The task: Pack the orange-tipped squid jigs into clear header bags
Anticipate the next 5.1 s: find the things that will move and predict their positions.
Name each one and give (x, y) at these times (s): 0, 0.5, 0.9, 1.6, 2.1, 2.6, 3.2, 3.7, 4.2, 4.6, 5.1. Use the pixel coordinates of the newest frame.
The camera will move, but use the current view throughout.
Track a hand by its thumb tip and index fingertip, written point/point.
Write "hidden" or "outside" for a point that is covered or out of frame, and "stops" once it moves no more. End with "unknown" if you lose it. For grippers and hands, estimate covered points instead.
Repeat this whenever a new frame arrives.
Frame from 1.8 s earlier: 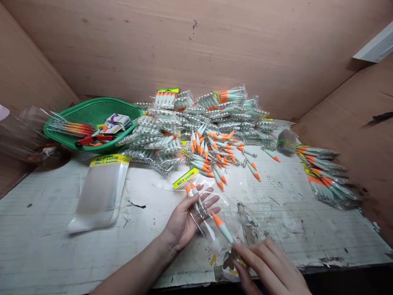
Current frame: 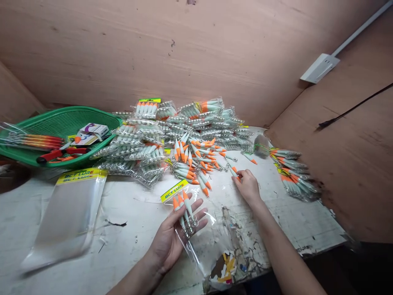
orange-tipped squid jig: (187, 205) (189, 206) (187, 207) (188, 207) (191, 208) (190, 208) (190, 214) (193, 213) (191, 212) (189, 211) (192, 213)
orange-tipped squid jig: (235, 174) (243, 188) (234, 190) (202, 216) (199, 206) (195, 203) (194, 208) (197, 210) (196, 209) (193, 205) (196, 208)
orange-tipped squid jig: hidden hidden hidden hidden hidden hidden hidden hidden (237, 182) (244, 230) (211, 218)
right hand: (235, 176)/(235, 176) (242, 187)/(240, 185) (246, 200)/(238, 194) (225, 247)/(209, 233) (222, 239)/(213, 227) (226, 230)/(222, 218) (234, 168)/(236, 171) (231, 172)/(223, 168) (259, 189)/(246, 186) (288, 252)/(267, 242) (235, 253)/(219, 239)

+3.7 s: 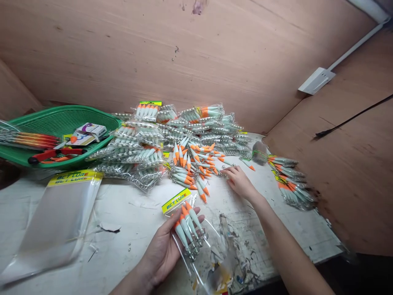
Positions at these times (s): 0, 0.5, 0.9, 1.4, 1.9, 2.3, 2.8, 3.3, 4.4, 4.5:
clear bag with yellow header: (187, 225) (187, 225) (185, 225) (188, 224) (191, 228) (192, 231) (193, 232) (194, 234) (190, 226) (190, 224)
orange-tipped squid jig: (190, 221) (188, 220) (186, 219) (189, 221) (192, 225) (193, 228) (194, 229) (195, 231) hidden hidden
orange-tipped squid jig: (195, 218) (193, 217) (190, 213) (194, 216) (198, 221) (199, 223) (200, 225) (200, 226) hidden hidden
orange-tipped squid jig: hidden (235, 190) (244, 242) (209, 228) (210, 229) (210, 233) (210, 231) (208, 230) hidden hidden
left hand: (185, 211)/(188, 205) (187, 215)/(189, 205) (185, 212)/(187, 202) (188, 217)/(188, 201) (192, 220)/(193, 205) (194, 222)/(197, 208) (193, 221)/(197, 211) (195, 224)/(199, 217) (208, 258)/(219, 238) (209, 256)/(220, 250)
right hand: (229, 179)/(221, 174) (258, 198)/(245, 194) (289, 269)/(266, 256) (233, 266)/(217, 250) (243, 278)/(222, 261) (235, 282)/(218, 266) (228, 264)/(222, 263) (232, 279)/(216, 269) (219, 256)/(217, 259) (219, 257)/(217, 260)

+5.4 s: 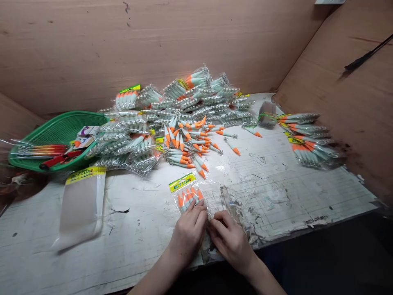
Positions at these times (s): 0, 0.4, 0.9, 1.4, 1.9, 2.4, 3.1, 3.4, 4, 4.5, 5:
left hand: (203, 218)/(210, 220) (205, 217)/(211, 218) (205, 213)/(209, 221) (207, 211)/(211, 217) (211, 212)/(214, 216) (204, 226)/(212, 212) (201, 222)/(213, 205) (202, 221)/(212, 201) (204, 222)/(212, 201) (205, 223)/(213, 200) (191, 233)/(183, 208)
right hand: (213, 228)/(206, 226) (215, 229)/(207, 228) (218, 224)/(213, 221) (220, 218)/(215, 224) (225, 217)/(221, 223) (223, 228)/(217, 232) (215, 229)/(215, 233) (216, 228)/(213, 229) (219, 225)/(216, 228) (218, 226)/(217, 230) (222, 234)/(218, 232)

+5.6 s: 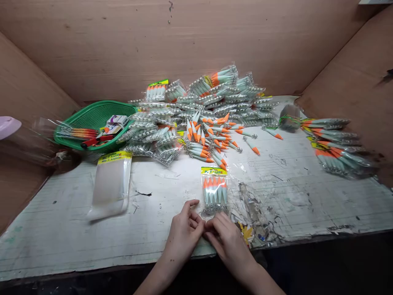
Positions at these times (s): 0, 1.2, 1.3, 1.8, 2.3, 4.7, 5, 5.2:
clear bag with yellow header: (215, 193) (212, 192) (213, 191) (217, 209) (219, 207) hidden hidden hidden
left hand: (203, 221)/(201, 204) (193, 224)/(206, 215) (199, 225)/(214, 225) (199, 236)/(206, 241) (202, 235)/(210, 240) unknown
right hand: (210, 228)/(208, 233) (291, 215)/(284, 205) (255, 226)/(242, 218) (239, 243)/(235, 247) (242, 239)/(236, 240) (278, 178)/(274, 174) (235, 202)/(231, 193) (220, 206)/(209, 198)

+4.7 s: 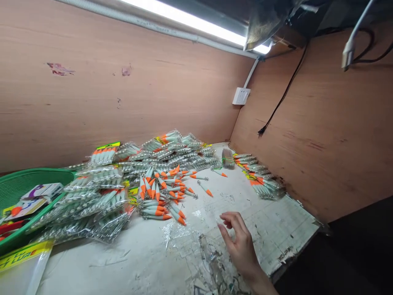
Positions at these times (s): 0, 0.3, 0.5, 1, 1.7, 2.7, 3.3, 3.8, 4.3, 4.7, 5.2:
clear bag with yellow header: hidden hidden (124, 264) (119, 258) (123, 259) (128, 264) (139, 257) (143, 254) (132, 263) (125, 265) (122, 257)
orange-tipped squid jig: hidden hidden hidden hidden (200, 239) (179, 294) (142, 253) (147, 253) (136, 252) (125, 256) (116, 255)
orange-tipped squid jig: hidden hidden hidden hidden (177, 245) (177, 245) (177, 245) (177, 245) (177, 245) (175, 263) (183, 260)
right hand: (224, 224)/(221, 220) (187, 275)/(186, 260) outside/(159, 281) (177, 218)/(177, 213) (206, 201)/(203, 203) outside outside/(136, 290) (166, 293)/(154, 281) outside (179, 263)/(176, 265) (184, 245)/(176, 246)

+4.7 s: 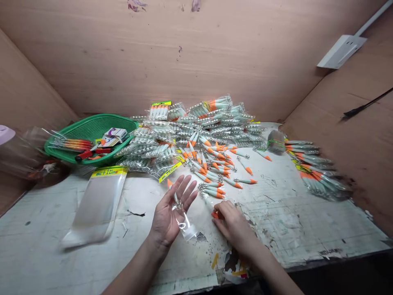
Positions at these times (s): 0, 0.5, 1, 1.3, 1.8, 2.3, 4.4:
clear bag with yellow header: (179, 199) (176, 193) (184, 197) (187, 199) (189, 202) (193, 202) (197, 210)
orange-tipped squid jig: (174, 194) (169, 191) (175, 195) (180, 198) (184, 199) (190, 203) (194, 210)
orange-tipped squid jig: (214, 213) (221, 214) (232, 216) (233, 221) (234, 209) (198, 205) (196, 205)
left hand: (176, 185)/(183, 176) (170, 184)/(173, 171) (178, 188)/(181, 176) (183, 188)/(186, 179) (184, 188)/(188, 180) (192, 193)/(199, 186) (197, 198)/(200, 189)
right hand: (216, 214)/(215, 215) (224, 203)/(215, 202) (242, 235)/(232, 231) (229, 236)/(226, 231) (239, 230)/(235, 221) (212, 232)/(205, 224) unknown

